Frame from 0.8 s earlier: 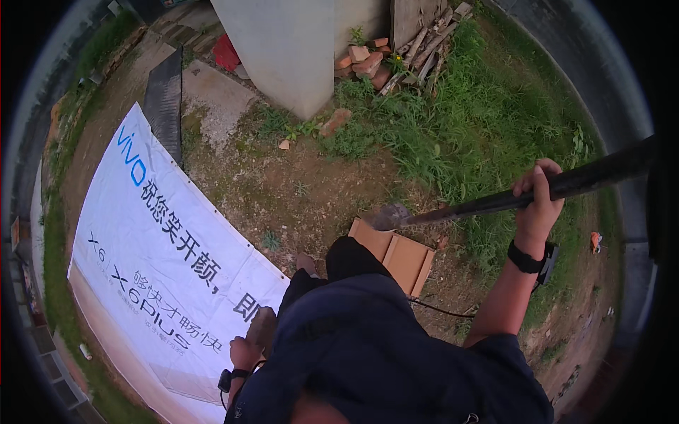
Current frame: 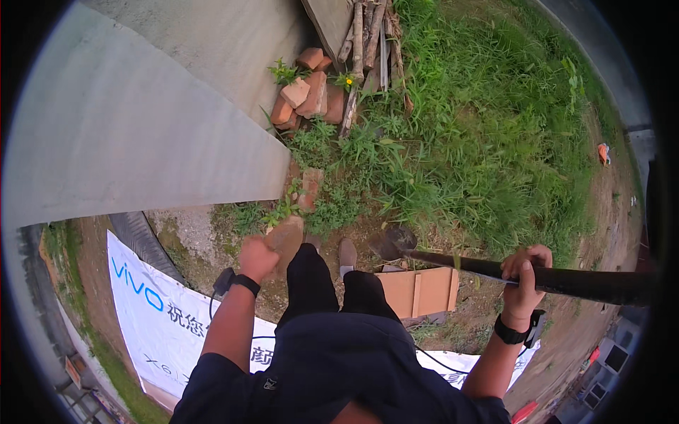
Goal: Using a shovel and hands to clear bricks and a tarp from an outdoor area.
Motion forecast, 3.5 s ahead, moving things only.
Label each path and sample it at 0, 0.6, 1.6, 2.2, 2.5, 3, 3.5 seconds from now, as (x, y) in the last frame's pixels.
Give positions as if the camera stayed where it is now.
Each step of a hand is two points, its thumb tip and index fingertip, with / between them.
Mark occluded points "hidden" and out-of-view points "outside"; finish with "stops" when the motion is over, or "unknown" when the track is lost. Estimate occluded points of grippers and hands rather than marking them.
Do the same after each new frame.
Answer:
long-handled shovel: (483, 267) (466, 268) outside outside outside outside outside
reddish-brown brick: (282, 242) (305, 44) (301, 194) hidden hidden hidden hidden
left hand: (277, 254)/(264, 248) (299, 80)/(289, 66) (319, 279)/(330, 264) (389, 316)/(389, 307) (423, 342)/(419, 334) (465, 403)/(453, 395) (520, 386)/(519, 388)
right hand: (527, 262)/(531, 250) (517, 301)/(527, 290) outside outside outside outside outside

